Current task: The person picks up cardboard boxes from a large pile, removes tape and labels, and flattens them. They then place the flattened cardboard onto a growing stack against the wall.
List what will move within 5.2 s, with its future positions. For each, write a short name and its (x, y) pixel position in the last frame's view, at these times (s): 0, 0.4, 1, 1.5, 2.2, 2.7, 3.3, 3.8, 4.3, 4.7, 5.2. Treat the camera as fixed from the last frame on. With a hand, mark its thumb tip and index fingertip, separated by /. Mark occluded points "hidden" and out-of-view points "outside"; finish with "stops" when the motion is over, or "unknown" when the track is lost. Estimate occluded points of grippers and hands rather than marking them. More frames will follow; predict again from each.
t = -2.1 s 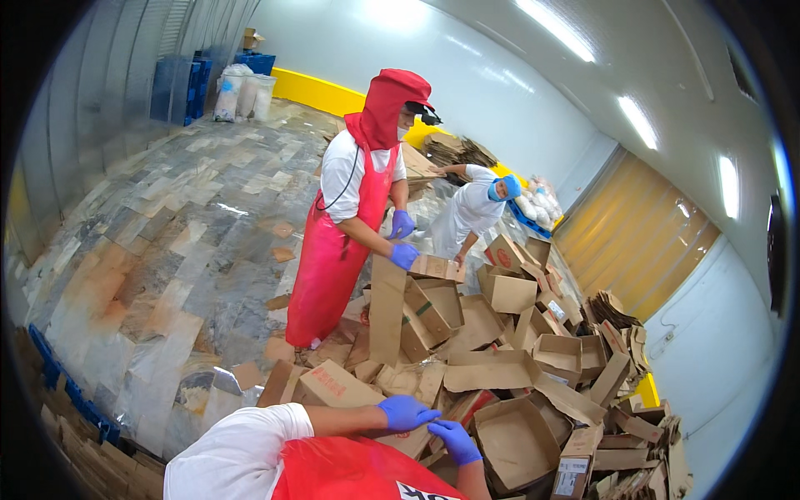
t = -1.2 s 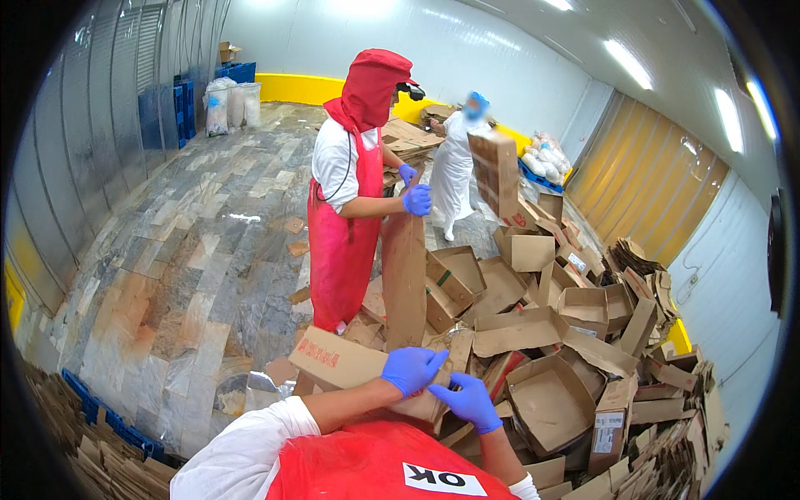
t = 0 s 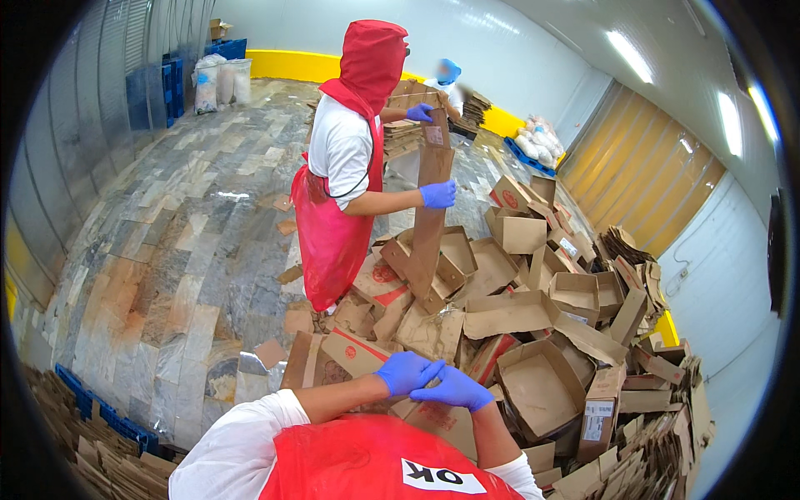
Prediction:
cardboard box with red print: (406, 394) (386, 395) (404, 377) (428, 385) (386, 387) (413, 364) (425, 346) (425, 369) (405, 388) (407, 383) (394, 371)
left hand: (440, 368)/(425, 377) (388, 339)/(375, 355) (418, 376)/(404, 366) (392, 325)/(377, 342) (419, 355)/(401, 365) (404, 353)/(408, 336) (332, 258)/(352, 267) (420, 326)/(409, 337) (435, 363)/(417, 374) (414, 358)/(396, 372) (366, 299)/(355, 319)
right hand: (415, 394)/(426, 396) (422, 384)/(438, 396) (450, 355)/(454, 349) (481, 366)/(482, 384) (408, 397)/(410, 393) (474, 357)/(479, 363) (547, 382)/(540, 385) (538, 368)/(550, 352) (444, 392)/(451, 399) (440, 409)/(457, 410) (451, 416)/(451, 392)

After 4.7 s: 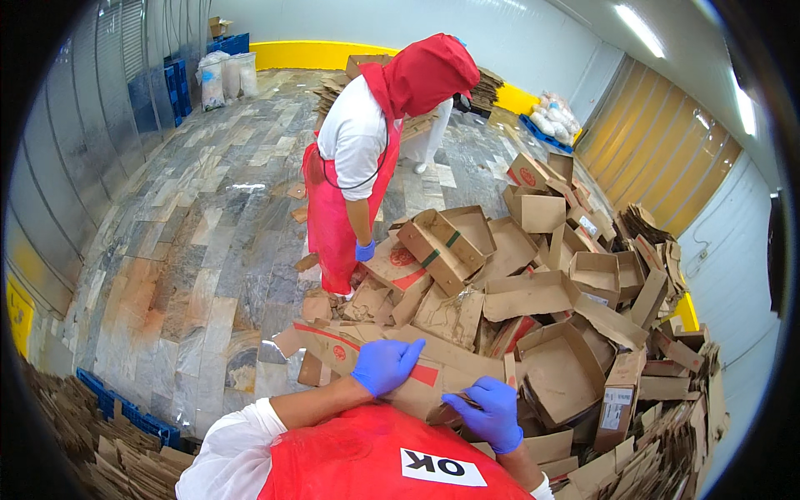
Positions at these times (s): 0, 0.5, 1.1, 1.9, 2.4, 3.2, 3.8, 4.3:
cardboard box with red print: (412, 372) (398, 360) (402, 371) (417, 375) (423, 352) (432, 361) (466, 366) (494, 371)
left hand: (420, 346)/(403, 360) (367, 286)/(358, 308) (348, 320)/(345, 324) (411, 358)/(415, 363) (401, 348)/(407, 349) (398, 343)/(407, 347) (437, 354)/(444, 355) (430, 363)/(431, 365)
right hand: (446, 401)/(463, 402) (458, 408)/(460, 381) (454, 396)/(457, 392) (434, 401)/(438, 384) (484, 372)/(499, 362) (474, 387)/(474, 403) (508, 398)/(486, 397) (541, 404)/(534, 399)

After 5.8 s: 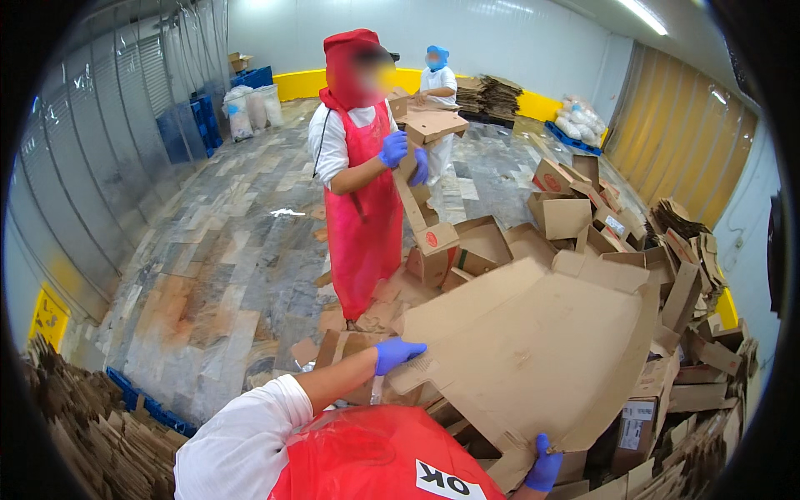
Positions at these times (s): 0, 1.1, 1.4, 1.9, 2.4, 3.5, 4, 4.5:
cardboard box with red print: (531, 350) (516, 358) (516, 362) (463, 389) (525, 463) hidden hidden hidden
left hand: (428, 346)/(431, 348) (433, 341)/(434, 343) (422, 329)/(425, 334) (373, 325)/(376, 335) (415, 365)/(419, 378) (422, 412)/(423, 424) (416, 427)/(416, 435) (411, 417)/(412, 425)
right hand: (538, 438)/(549, 423) (532, 446)/(543, 439) (511, 457)/(524, 454) (436, 445)/(459, 446) outside unknown

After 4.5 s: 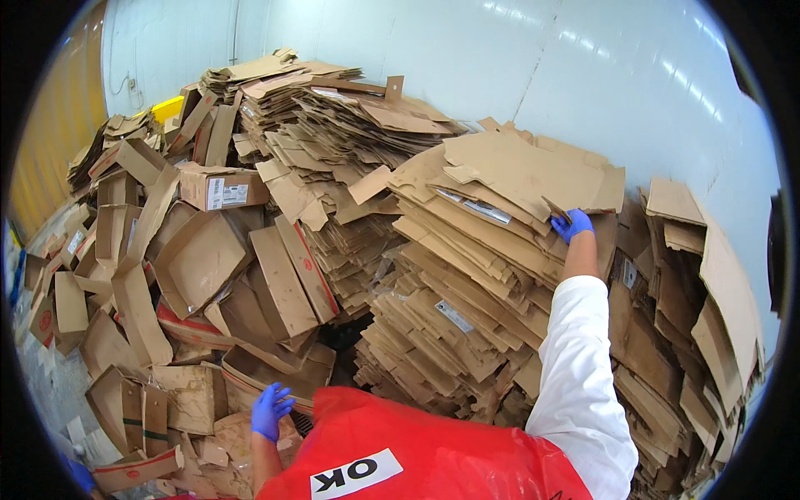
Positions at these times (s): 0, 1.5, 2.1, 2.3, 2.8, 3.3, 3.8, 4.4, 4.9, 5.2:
cardboard box with red print: (531, 172) (539, 180) (513, 176) stops
left hand: (271, 387)/(279, 385) (274, 387)/(282, 388) (272, 395)/(279, 395) (272, 395)/(280, 396) (269, 469)/(272, 474) (300, 491)/(310, 499) (288, 488)/(294, 495) (275, 493)/(284, 498) outside outside
right hand: (566, 207)/(565, 205) (604, 224)/(604, 217) (629, 182)/(648, 192) (589, 148)/(613, 145) (525, 197)/(550, 196) (483, 166)/(489, 160) (422, 407)/(430, 403) (378, 384)/(384, 386) (368, 379)/(376, 377) (316, 351)/(312, 341)

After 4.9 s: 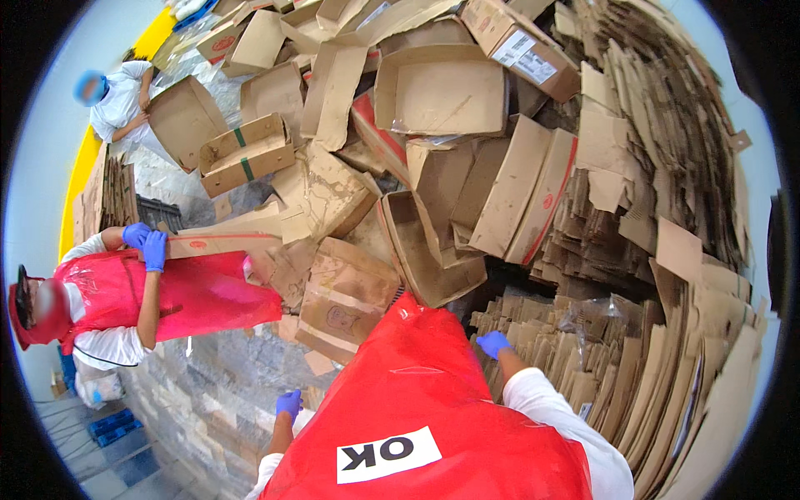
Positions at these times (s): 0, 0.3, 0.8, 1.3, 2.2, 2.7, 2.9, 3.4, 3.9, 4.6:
plain stained cardboard box: (498, 185) (498, 185) (501, 185) (481, 177) (303, 324) (351, 311) (364, 315) (339, 317) (287, 351) (286, 320)
left hand: (301, 389)/(301, 395) (309, 408)/(307, 409) (329, 439)/(324, 438) (335, 412)/(328, 410) (215, 312)/(224, 323) (310, 261)/(313, 265) (302, 250)/(311, 256) (230, 256)/(257, 278) (192, 322)/(204, 326) (198, 273)/(215, 302)
right hand: (476, 342)/(483, 343) (471, 274)/(476, 260) (479, 231)/(480, 228) (444, 187)/(467, 176) (301, 272)/(346, 272) (312, 254)/(351, 265) (323, 281)/(368, 280) (404, 218)/(427, 240) (418, 384)/(446, 380) (339, 354)/(370, 343)

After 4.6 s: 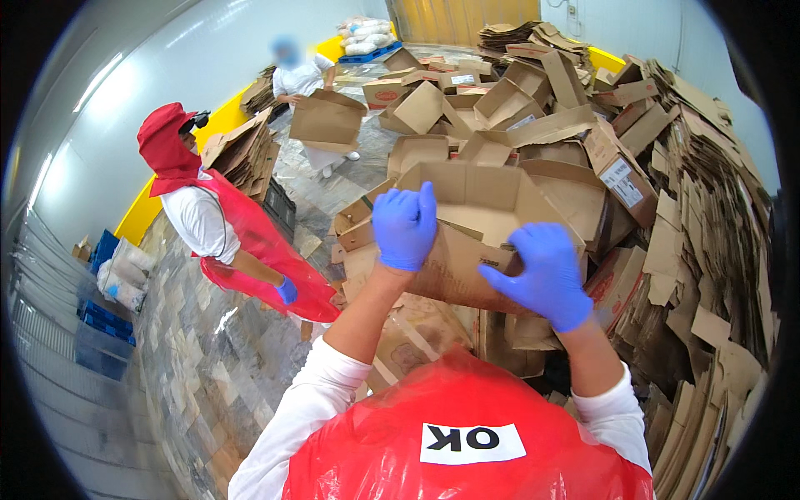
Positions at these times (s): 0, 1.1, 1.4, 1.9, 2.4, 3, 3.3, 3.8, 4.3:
plain stained cardboard box: (469, 237) (480, 302) (489, 309) (500, 305) (505, 311) (479, 323) (472, 337) (473, 338) (469, 333)
left hand: (429, 189)/(421, 214) (473, 233)/(463, 264) (473, 242)/(457, 268) (509, 240)/(492, 264) (506, 242)/(487, 265) (515, 277)/(491, 285) (486, 310)/(477, 312) (490, 313)/(470, 321) (489, 318)/(471, 323)
right hand: (495, 264)/(519, 256) (496, 267)/(525, 278) (502, 266)/(519, 284) (510, 281)/(543, 287) (501, 298)/(523, 304) (508, 310)/(536, 308) (492, 326)/(516, 317) (482, 338)/(495, 320) (492, 342)/(497, 331)

